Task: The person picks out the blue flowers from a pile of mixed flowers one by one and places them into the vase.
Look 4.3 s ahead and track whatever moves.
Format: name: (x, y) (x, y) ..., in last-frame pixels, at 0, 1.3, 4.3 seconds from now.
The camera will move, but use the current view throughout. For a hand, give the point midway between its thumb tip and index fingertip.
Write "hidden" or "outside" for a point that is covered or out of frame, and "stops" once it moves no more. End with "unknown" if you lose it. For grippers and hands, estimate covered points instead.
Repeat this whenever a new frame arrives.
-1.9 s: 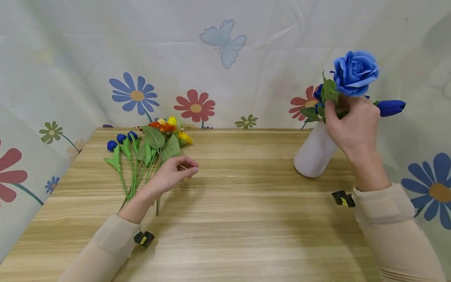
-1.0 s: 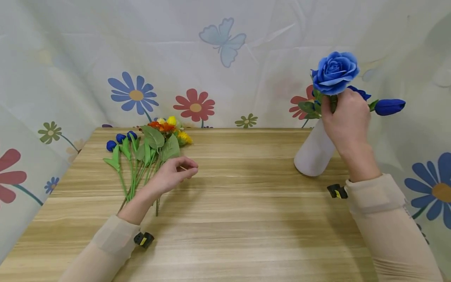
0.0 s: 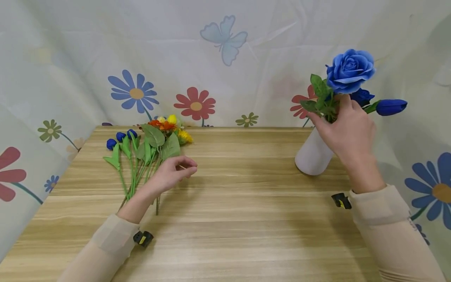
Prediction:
left hand: (201, 167) (193, 165) (141, 164)
right hand: (325, 107) (332, 114) (305, 139)

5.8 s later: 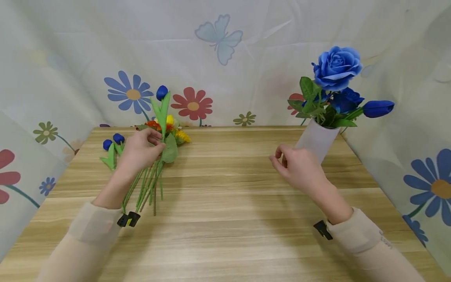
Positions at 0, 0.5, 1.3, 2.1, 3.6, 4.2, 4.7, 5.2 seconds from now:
blue tulip: (163, 136) (187, 142) (218, 147) (219, 150) (228, 155) (261, 136) (290, 117) (316, 95)
left hand: (169, 142) (193, 149) (223, 153) (224, 150) (228, 158) (207, 158) (190, 161) (181, 161)
right hand: (276, 159) (249, 173) (220, 178) (224, 182) (230, 162) (264, 141) (292, 123) (316, 104)

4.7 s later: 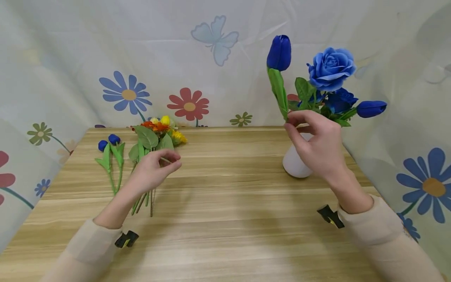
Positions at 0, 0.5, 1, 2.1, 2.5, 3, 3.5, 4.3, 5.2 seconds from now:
blue tulip: (286, 118) (311, 95) (312, 94) (317, 105) (310, 105) (313, 107) (317, 110) (320, 115) (322, 116)
left hand: (186, 161) (178, 161) (173, 162) (171, 163) (171, 164) (167, 164) (155, 160) (122, 166) (118, 170)
right hand: (288, 123) (311, 104) (313, 101) (319, 116) (316, 112) (314, 114) (318, 119) (323, 124) (326, 123)

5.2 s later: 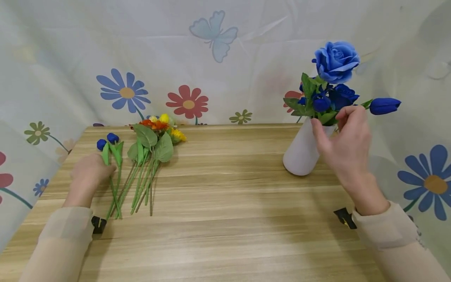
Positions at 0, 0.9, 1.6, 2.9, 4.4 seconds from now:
blue tulip: (109, 169) (106, 167) (107, 162) (131, 149) (192, 148)
left hand: (117, 169) (112, 168) (115, 160) (139, 148) (200, 149)
right hand: (327, 119) (296, 143) (289, 149) (274, 160) (231, 176)

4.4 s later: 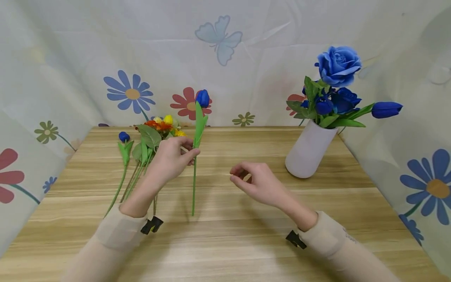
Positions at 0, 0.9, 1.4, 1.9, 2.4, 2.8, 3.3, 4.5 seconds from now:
blue tulip: (196, 148) (218, 149) (220, 149) (222, 148) (222, 148) (223, 149) (226, 150) (247, 143)
left hand: (204, 150) (224, 151) (226, 148) (227, 154) (227, 154) (229, 153) (231, 151) (223, 158)
right hand: (233, 176) (218, 180) (220, 178) (222, 177) (224, 174) (231, 157) (230, 150) (249, 146)

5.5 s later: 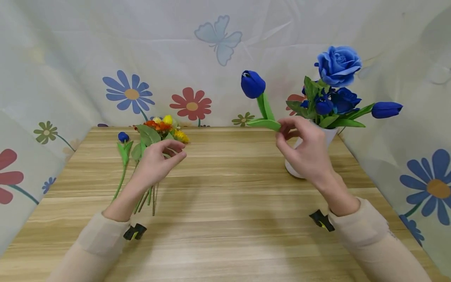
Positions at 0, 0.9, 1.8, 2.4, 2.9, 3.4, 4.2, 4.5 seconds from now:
blue tulip: (276, 127) (296, 114) (302, 112) (312, 109) (314, 109) (321, 102) (318, 111) (318, 110)
left hand: (190, 151) (164, 147) (154, 149) (153, 151) (149, 152) (147, 153) (145, 154) (142, 154)
right hand: (280, 130) (299, 116) (306, 112) (316, 111) (318, 110) (325, 104) (324, 113) (323, 113)

